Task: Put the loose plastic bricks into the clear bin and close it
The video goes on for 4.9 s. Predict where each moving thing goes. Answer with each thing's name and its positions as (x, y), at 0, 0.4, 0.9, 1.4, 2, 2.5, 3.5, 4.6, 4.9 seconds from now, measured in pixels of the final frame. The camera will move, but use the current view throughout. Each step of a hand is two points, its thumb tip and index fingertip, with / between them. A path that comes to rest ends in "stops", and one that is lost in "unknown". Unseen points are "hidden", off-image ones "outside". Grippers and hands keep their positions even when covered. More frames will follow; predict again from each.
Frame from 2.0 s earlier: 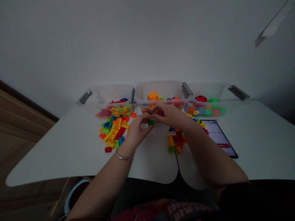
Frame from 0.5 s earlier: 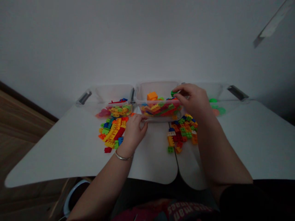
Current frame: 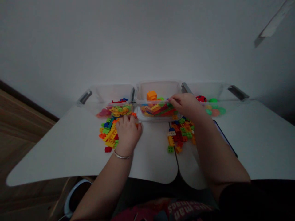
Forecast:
small yellow brick: hidden hidden (145, 127) (144, 124) (144, 123) (153, 108) hidden hidden hidden
small yellow brick: hidden hidden hidden hidden hidden (146, 124) (148, 120) (149, 120) (165, 101)
left hand: (139, 123)/(134, 119) (140, 125)/(137, 123) (149, 128)/(149, 123) (146, 127)/(150, 123) (145, 126)/(150, 117) (150, 124)/(149, 112) (150, 120)/(148, 113) (147, 119)/(145, 115) (145, 118)/(144, 115)
right hand: (170, 99)/(170, 105) (172, 96)/(169, 100) (160, 104)/(157, 107) (148, 124)/(145, 124) (146, 124)/(143, 122) (155, 108)/(150, 104) (170, 95)/(164, 94) (147, 121)/(142, 121) (164, 104)/(160, 100)

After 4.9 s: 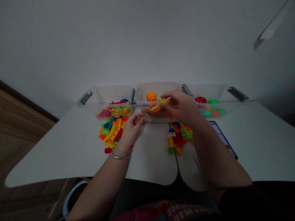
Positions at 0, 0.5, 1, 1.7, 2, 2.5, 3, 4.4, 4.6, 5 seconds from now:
small red brick: hidden hidden hidden hidden (142, 126) (141, 122) (150, 118) hidden (172, 100) (172, 100)
left hand: (144, 118)/(144, 115) (142, 123)/(144, 121) (138, 126)/(137, 123) (139, 126)/(143, 125) (145, 127)/(147, 121) (149, 124)/(143, 112) (148, 121)/(148, 116) (134, 114)/(139, 115) (132, 114)/(137, 115) (132, 114)/(136, 115)
right hand: (163, 105)/(160, 100) (177, 98)/(173, 98) (175, 97)/(171, 99) (159, 114)/(156, 114) (155, 127)/(148, 125) (147, 129)/(140, 122) (151, 121)/(147, 120) (165, 105)/(158, 103) (149, 126)/(144, 127) (143, 139)/(137, 137)

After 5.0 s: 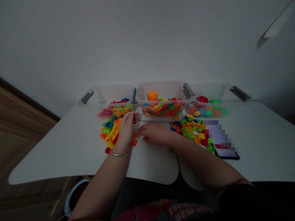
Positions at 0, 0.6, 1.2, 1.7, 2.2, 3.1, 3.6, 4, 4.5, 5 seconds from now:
yellow brick: (137, 136) (145, 129) (184, 93) hidden hidden hidden hidden hidden hidden hidden
white brick: (173, 134) (173, 134) (173, 134) (173, 134) (173, 134) hidden hidden (181, 92) (176, 98) (172, 103)
right hand: (144, 139)/(138, 137) (149, 132)/(147, 131) (188, 93)/(179, 91) (178, 103)/(171, 97) (173, 105)/(167, 98) (171, 131)/(168, 131) (158, 129)/(156, 129) (177, 93)/(177, 91) (170, 100)/(166, 97) (176, 98)/(171, 96)

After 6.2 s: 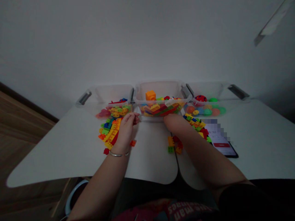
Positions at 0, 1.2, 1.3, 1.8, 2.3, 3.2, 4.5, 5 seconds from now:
long red brick: (115, 138) (115, 138) (115, 138) (115, 138) (115, 138) (119, 139) (150, 133) (150, 133)
light blue brick: hidden hidden hidden hidden hidden (124, 145) (158, 140) (158, 140)
bunch of mostly yellow bricks: (110, 132) (110, 132) (110, 132) (110, 132) (110, 132) (116, 131) (134, 131) (135, 131)
left hand: (135, 114)/(138, 116) (136, 114)/(138, 116) (136, 115)/(138, 116) (136, 115)/(138, 116) (141, 119)/(144, 118) (120, 144)/(115, 126) (118, 124)/(108, 118) (127, 131)/(119, 123)
right hand: (164, 121)/(161, 122) (170, 98)/(167, 96) (167, 99)/(165, 97) (162, 100)/(162, 103) (165, 97)/(160, 97) (170, 147)/(167, 133) (166, 152)/(161, 138) (166, 152)/(161, 138)

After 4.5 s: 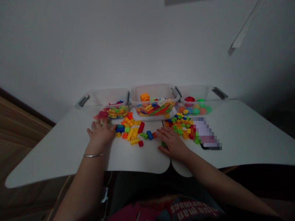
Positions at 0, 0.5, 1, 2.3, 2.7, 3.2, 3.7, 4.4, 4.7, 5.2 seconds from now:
light blue brick: (150, 135) (150, 135) (150, 135) (154, 131) (154, 131) (154, 131) (155, 131) (155, 131) (154, 131) hidden
small lime green brick: hidden hidden hidden (126, 132) (141, 133) (142, 132) (143, 128) (119, 102) hidden hidden
left hand: (116, 124)/(106, 119) (124, 130)/(116, 123) (123, 129)/(121, 124) (127, 134)/(130, 130) (140, 136)/(145, 132) (145, 134)/(147, 127) (142, 129)/(143, 127) (116, 99)/(119, 101) (116, 100)/(119, 99) (127, 104)/(130, 103)
right hand: (159, 147)/(155, 135) (159, 147)/(155, 135) (159, 146)/(155, 136) (153, 133)/(149, 130) (151, 132)/(149, 129) (152, 132)/(150, 131) (155, 132)/(151, 130) (156, 131)/(153, 132) (155, 131)/(152, 132) (149, 132)/(143, 128)

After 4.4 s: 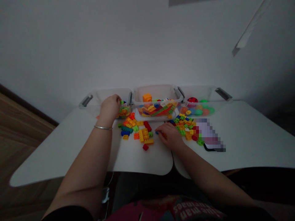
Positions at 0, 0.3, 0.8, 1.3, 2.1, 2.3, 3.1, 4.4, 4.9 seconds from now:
long red brick: (147, 126) (147, 126) (147, 126) (146, 123) (148, 124) (155, 115) (159, 94) (163, 99) (163, 99)
light blue brick: (158, 132) (157, 131) hidden hidden hidden (159, 125) stops
lime green square brick: (151, 134) (151, 134) (151, 134) (151, 134) (151, 134) (151, 134) (151, 134) (151, 134) (152, 123)
left hand: (119, 99)/(121, 101) (119, 100)/(121, 100) (130, 105)/(133, 103) (139, 119)/(142, 119) (143, 122)/(146, 122) (143, 120)/(146, 119) (144, 118)/(146, 119) (151, 123)/(153, 123) (153, 130)/(153, 127)
right hand: (159, 132)/(155, 132) (158, 132)/(154, 133) (151, 133)/(146, 129) (153, 130)/(148, 126) (153, 126)/(152, 125) (162, 119)/(159, 117) (165, 93)/(162, 93) (164, 97)/(161, 95) (158, 120)/(156, 121)

